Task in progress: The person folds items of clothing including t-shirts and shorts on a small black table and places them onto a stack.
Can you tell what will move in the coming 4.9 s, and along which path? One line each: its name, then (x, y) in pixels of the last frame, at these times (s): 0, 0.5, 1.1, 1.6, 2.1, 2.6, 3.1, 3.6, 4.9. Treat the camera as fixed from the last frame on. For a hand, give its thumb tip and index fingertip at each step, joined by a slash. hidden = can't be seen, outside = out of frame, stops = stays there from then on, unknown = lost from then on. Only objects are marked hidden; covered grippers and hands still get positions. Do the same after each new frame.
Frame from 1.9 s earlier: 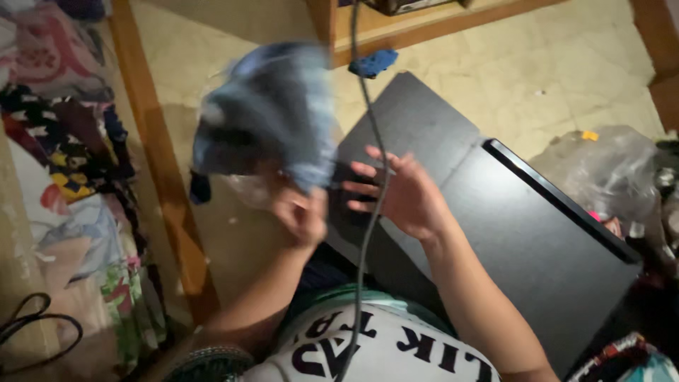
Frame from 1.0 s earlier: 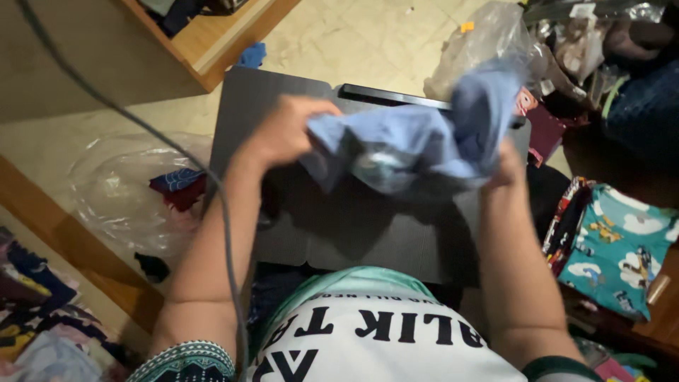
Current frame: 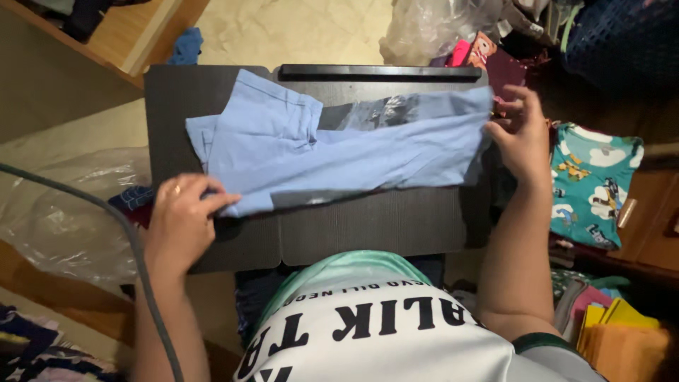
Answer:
light blue T-shirt with dark graphic panel: (350, 151) (355, 154) (338, 178) (324, 162) (319, 155) (323, 152) (318, 153) (333, 152) (350, 162)
left hand: (205, 206)/(233, 197) (248, 103)/(231, 101) (230, 217)/(227, 208) (256, 148)/(235, 100) (313, 243)/(302, 221) (283, 236)/(290, 220) (398, 163)/(409, 146) (398, 65)/(400, 56) (409, 83)/(426, 67)
right hand: (484, 124)/(502, 91) (464, 133)/(472, 123) (474, 180)/(475, 160) (386, 159)/(402, 108) (448, 179)/(474, 178) (482, 190)/(496, 188) (443, 209)/(444, 185) (455, 212)/(459, 179) (465, 190)/(480, 173)

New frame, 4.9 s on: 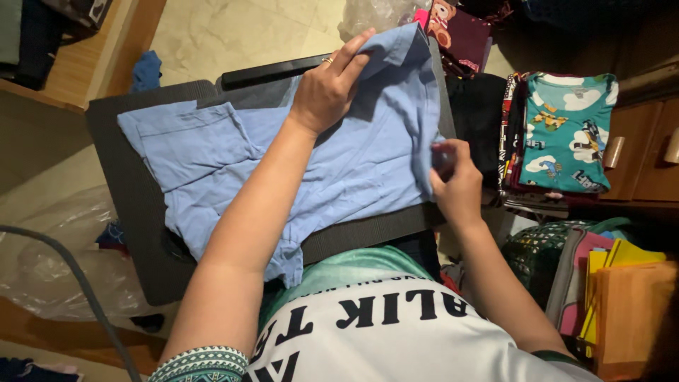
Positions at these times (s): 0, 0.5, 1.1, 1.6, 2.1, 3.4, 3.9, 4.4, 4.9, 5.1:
light blue T-shirt with dark graphic panel: (313, 164) (313, 164) (290, 157) (290, 152) (297, 161) (298, 161) (289, 169) stops
left hand: (353, 75)/(364, 56) (353, 70)/(368, 55) (385, 132)/(404, 107) (388, 140)/(397, 129) (255, 156)/(232, 121) (265, 253)/(269, 241) (271, 273)/(273, 256) (313, 240)/(303, 195) (292, 276)/(273, 216) (224, 223)/(215, 201)
right hand: (433, 171)/(444, 151) (444, 144)/(452, 142) (453, 145)/(460, 142) (440, 162)/(455, 160) (362, 149)/(384, 105) (432, 206)/(452, 197) (468, 216)/(471, 198) (384, 188)/(400, 149) (392, 199)/(409, 147) (400, 172)/(405, 142)

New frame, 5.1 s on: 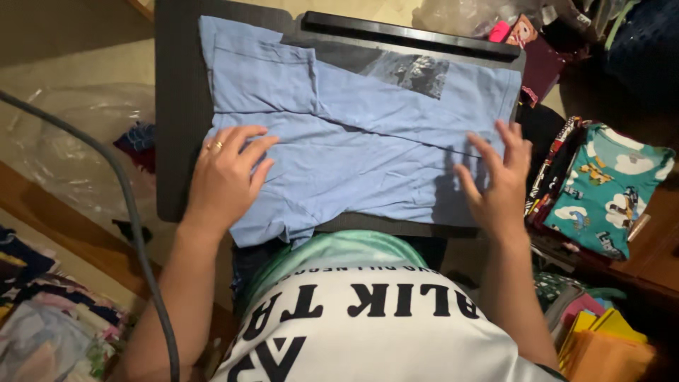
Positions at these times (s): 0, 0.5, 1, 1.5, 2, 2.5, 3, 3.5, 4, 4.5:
light blue T-shirt with dark graphic panel: (355, 136) (348, 133) (360, 96) (362, 103) (355, 110) (339, 116) (347, 112) (357, 113) (361, 116) (357, 130)
left hand: (272, 168)/(271, 143) (246, 234)/(256, 225) outside (199, 118)/(203, 96) (237, 105)/(232, 78) (251, 49)/(246, 35) (217, 119)/(202, 104) (221, 107)/(205, 92) (218, 149)/(227, 134) (220, 171)/(231, 123)
right hand: (455, 173)/(472, 144) (470, 212)/(467, 205) (521, 98)/(525, 72) (504, 137)/(508, 102) (460, 97)/(475, 65) (317, 49)/(323, 25) (337, 125)/(319, 101) (476, 130)/(495, 108) (504, 150)/(519, 118) (486, 178)/(486, 139)

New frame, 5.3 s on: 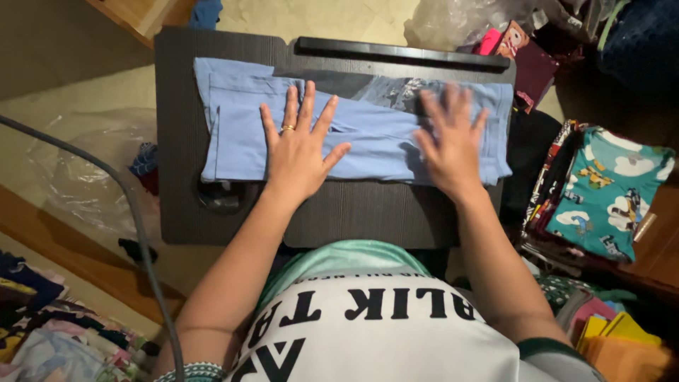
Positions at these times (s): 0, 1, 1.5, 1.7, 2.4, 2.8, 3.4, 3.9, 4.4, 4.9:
light blue T-shirt with dark graphic panel: (359, 129) (371, 121) (353, 122) (350, 124) (350, 123) (350, 130) (354, 131) (378, 118) (519, 163) (646, 209)
left hand: (348, 145)/(334, 96) (313, 95)/(371, 85) (305, 125)/(298, 82) (302, 136)/(276, 102) (304, 167)/(277, 168) (286, 164)/(271, 154) (359, 137)/(323, 83) (353, 127)/(384, 117) (466, 183)/(489, 136) (519, 220)/(530, 183)
right hand: (413, 134)/(426, 94) (475, 137)/(538, 25) (365, 159)/(398, 106) (361, 182)/(391, 114) (402, 180)/(377, 136) (399, 190)/(378, 142) (380, 135)/(412, 95) (428, 163)/(432, 134) (531, 255)/(519, 210) outside

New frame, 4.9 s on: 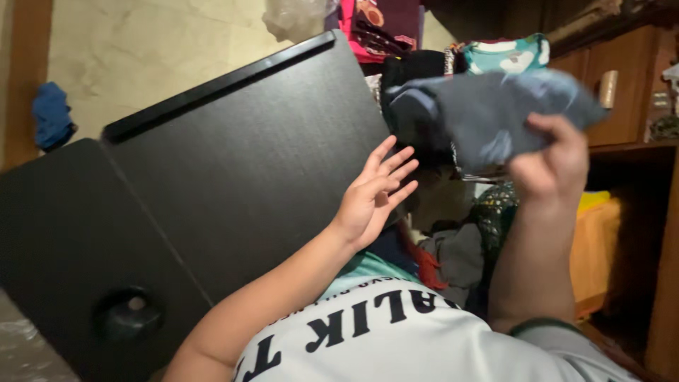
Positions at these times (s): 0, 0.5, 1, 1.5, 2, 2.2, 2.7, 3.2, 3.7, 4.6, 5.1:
light blue T-shirt with dark graphic panel: (493, 115) (521, 92) (450, 130) stops
royal blue Skechers T-shirt: (71, 285) (71, 285) (71, 285) (71, 285) (71, 285) (71, 285) (71, 285) (71, 285) (50, 293) outside (137, 199)
left hand: (394, 183)/(394, 139) (406, 188)/(415, 155) (409, 186)/(419, 158) (407, 186)/(419, 159) (407, 184)/(421, 158) (403, 187)/(416, 159) (65, 255)/(51, 220) (45, 326)/(50, 322) (46, 305)/(60, 301) outside (22, 299)/(70, 238)
right hand: (536, 118)/(535, 84) (535, 120)/(534, 105) (503, 84)/(534, 65) (478, 88)/(513, 64) (481, 84)/(516, 58) (481, 75)/(521, 47) (229, 168)/(189, 124) outside outside outside (120, 311)/(28, 272)

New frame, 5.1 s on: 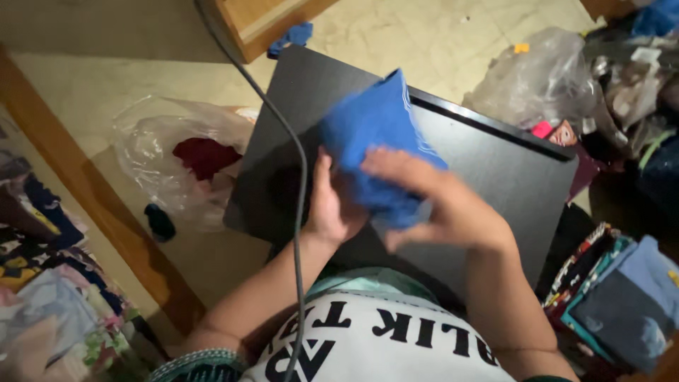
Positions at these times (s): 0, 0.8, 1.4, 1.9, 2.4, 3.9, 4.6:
royal blue Skechers T-shirt: (382, 146) (444, 159) (408, 165) (414, 164) (397, 164) (408, 149) (412, 143)
left hand: (322, 154)/(369, 143) (391, 154)/(401, 151) (351, 159)/(339, 97) (320, 151)/(324, 99) (315, 150)/(317, 113) unknown
right hand: (397, 220)/(384, 151) (522, 186)/(504, 179) (437, 201)/(474, 166) (547, 211)/(563, 169) (516, 222)/(532, 198) (576, 146)/(587, 139) (527, 209)/(542, 186)

